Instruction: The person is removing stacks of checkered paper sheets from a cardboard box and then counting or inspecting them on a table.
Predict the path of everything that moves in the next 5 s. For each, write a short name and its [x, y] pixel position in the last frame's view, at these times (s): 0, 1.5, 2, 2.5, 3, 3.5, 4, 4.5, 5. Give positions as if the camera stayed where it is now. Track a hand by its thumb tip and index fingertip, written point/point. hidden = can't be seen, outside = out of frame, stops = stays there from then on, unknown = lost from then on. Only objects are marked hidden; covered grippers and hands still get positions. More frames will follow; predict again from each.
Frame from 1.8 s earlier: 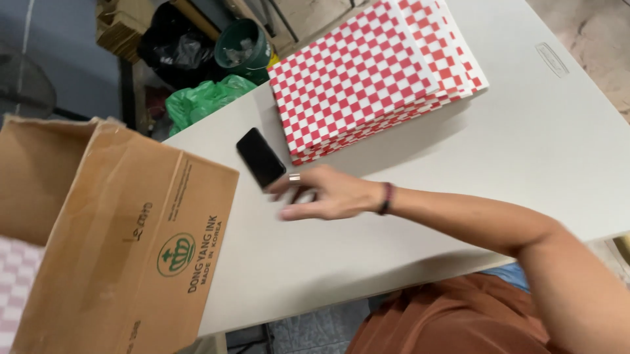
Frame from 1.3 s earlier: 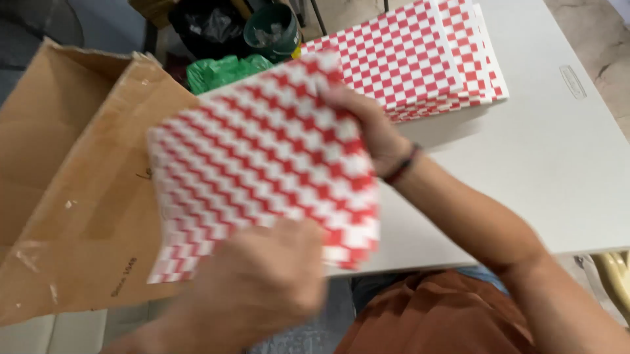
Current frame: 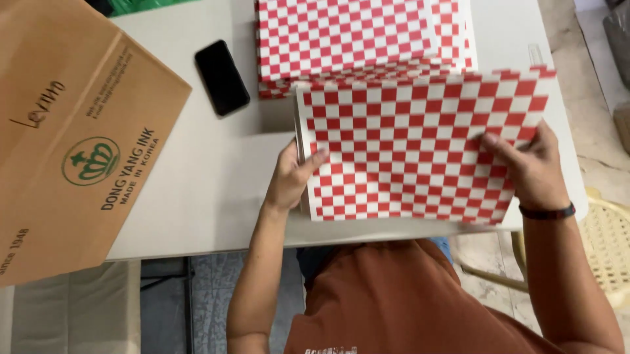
thin stack of red-and-white checkered paper sheets: [413, 149] [412, 164] [422, 165] [419, 164] [418, 176] [423, 205] [460, 230] [382, 195] [384, 181]
left hand: [327, 155]/[327, 137] [488, 247]/[503, 226] [482, 241]/[513, 230] [495, 230]/[514, 232] [418, 147]/[406, 113] [378, 166]/[357, 142] [375, 244]/[375, 212] [310, 221]/[291, 194] [326, 184]/[299, 157]
right hand: [487, 140]/[497, 121] [527, 244]/[519, 242] [529, 248]/[514, 240] [512, 249]/[487, 242] [417, 238]/[400, 249] [420, 245]/[420, 239] [497, 213]/[493, 207] [377, 149]/[371, 128] [449, 160]/[463, 157]

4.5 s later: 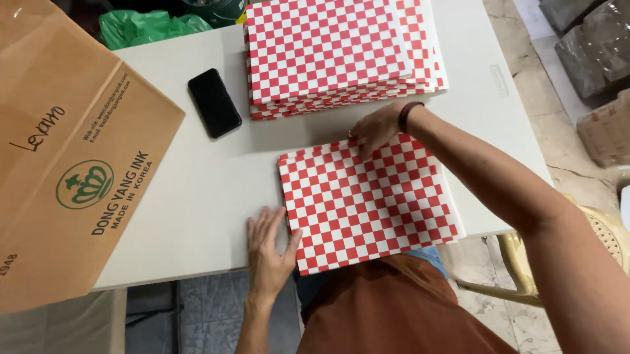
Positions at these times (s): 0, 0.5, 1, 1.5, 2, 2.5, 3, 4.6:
thin stack of red-and-white checkered paper sheets: [369, 204] [370, 190] [384, 216] [397, 165] [388, 202] [379, 202] [376, 206] [363, 189]
left hand: [302, 232]/[282, 207] [316, 196]/[289, 172] [320, 210]/[316, 198] [292, 197]/[289, 176] [301, 190]/[299, 173] [324, 192]/[316, 192] [318, 202]/[320, 192] [315, 196]/[318, 182]
right hand: [362, 161]/[355, 142] [428, 167]/[442, 165] [464, 231]/[484, 215] [477, 196]/[474, 181] [453, 184]/[449, 156] [422, 194]/[428, 195] [437, 199]/[433, 192] [441, 208]/[435, 179]

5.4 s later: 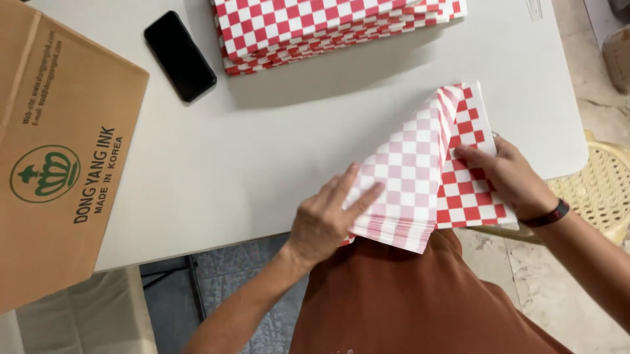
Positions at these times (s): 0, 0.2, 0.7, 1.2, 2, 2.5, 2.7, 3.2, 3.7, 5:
thin stack of red-and-white checkered paper sheets: [423, 172] [418, 173] [373, 170] [374, 172] [379, 166] [389, 140] [385, 135] [388, 125] [353, 177] [403, 162]
left hand: [341, 191]/[376, 183] [337, 190]/[361, 180] [316, 166]/[316, 156] [315, 167]/[307, 146] [313, 169]/[306, 149] [295, 170]/[270, 130] [295, 162]/[269, 125] [314, 149]/[310, 143] [323, 173]/[324, 152] [303, 197]/[335, 172]
right hand: [456, 153]/[461, 149] [460, 158]/[459, 144] [461, 179]/[433, 152] [447, 170]/[433, 152] [457, 138]/[456, 132] [468, 137]/[476, 117] [456, 135]/[461, 102] [441, 120]/[447, 124] [431, 202]/[400, 178] [440, 132]/[441, 124]

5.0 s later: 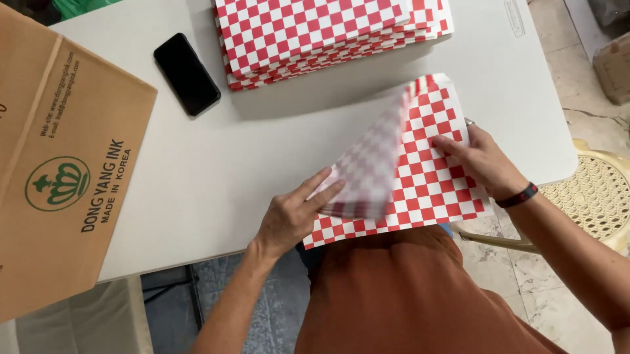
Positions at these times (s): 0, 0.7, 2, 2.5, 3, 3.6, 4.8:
thin stack of red-and-white checkered paper sheets: [399, 167] [366, 165] [368, 163] [365, 170] [368, 188] [368, 124] [356, 161]
left hand: [303, 202]/[333, 177] [302, 171]/[294, 165] [301, 155]/[291, 144] [301, 157]/[296, 138] [314, 176]/[329, 157] [273, 170]/[237, 136] [292, 174]/[270, 171]
right hand: [434, 138]/[436, 131] [409, 138]/[424, 138] [412, 116]/[424, 119] [409, 130]/[411, 123] [424, 153]/[394, 120] [474, 122]/[471, 110] [411, 138]/[438, 148]

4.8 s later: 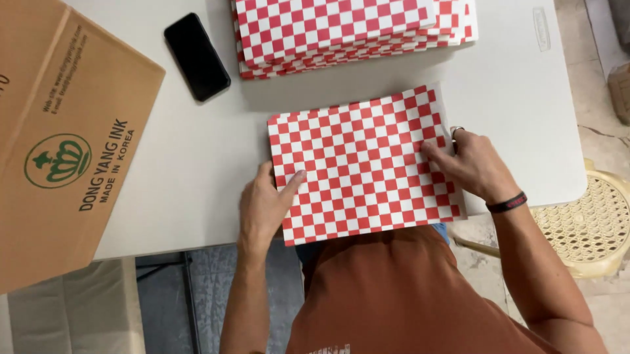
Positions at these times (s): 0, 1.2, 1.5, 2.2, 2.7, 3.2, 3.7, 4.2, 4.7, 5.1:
left hand: [299, 176]/[276, 170] [403, 122]/[390, 91] [409, 123]/[393, 93] [379, 126]/[390, 130] [389, 108]/[376, 129] [377, 103]/[379, 125] [383, 106]/[381, 106] [386, 101]/[379, 125] [371, 96]/[371, 122] [384, 103]/[373, 122]
right hand: [422, 149]/[447, 161] [445, 114]/[444, 83] [438, 124]/[429, 91] [455, 112]/[444, 81] [438, 119]/[427, 87] [459, 114]/[442, 81] [475, 117]/[449, 82] [445, 122]/[423, 91] [466, 110]/[445, 79] [455, 123]/[429, 91]

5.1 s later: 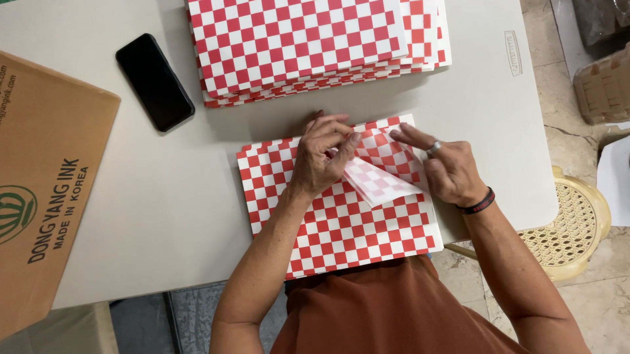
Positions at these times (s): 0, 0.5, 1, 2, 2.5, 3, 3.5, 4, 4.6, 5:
left hand: [358, 138]/[349, 154] [361, 137]/[350, 159] [352, 135]/[353, 157] [366, 153]/[363, 147] [360, 157]/[360, 154] [361, 143]/[349, 162] [359, 143]/[351, 135] [361, 142]/[351, 142] [361, 141]/[350, 152] [363, 140]/[351, 157]
right hand: [431, 160]/[404, 124] [426, 152]/[408, 116] [440, 146]/[418, 111] [443, 145]/[422, 113] [449, 143]/[420, 117] [427, 145]/[408, 118] [448, 142]/[423, 109] [438, 148]/[415, 114] [429, 148]/[405, 114] [432, 143]/[411, 114]

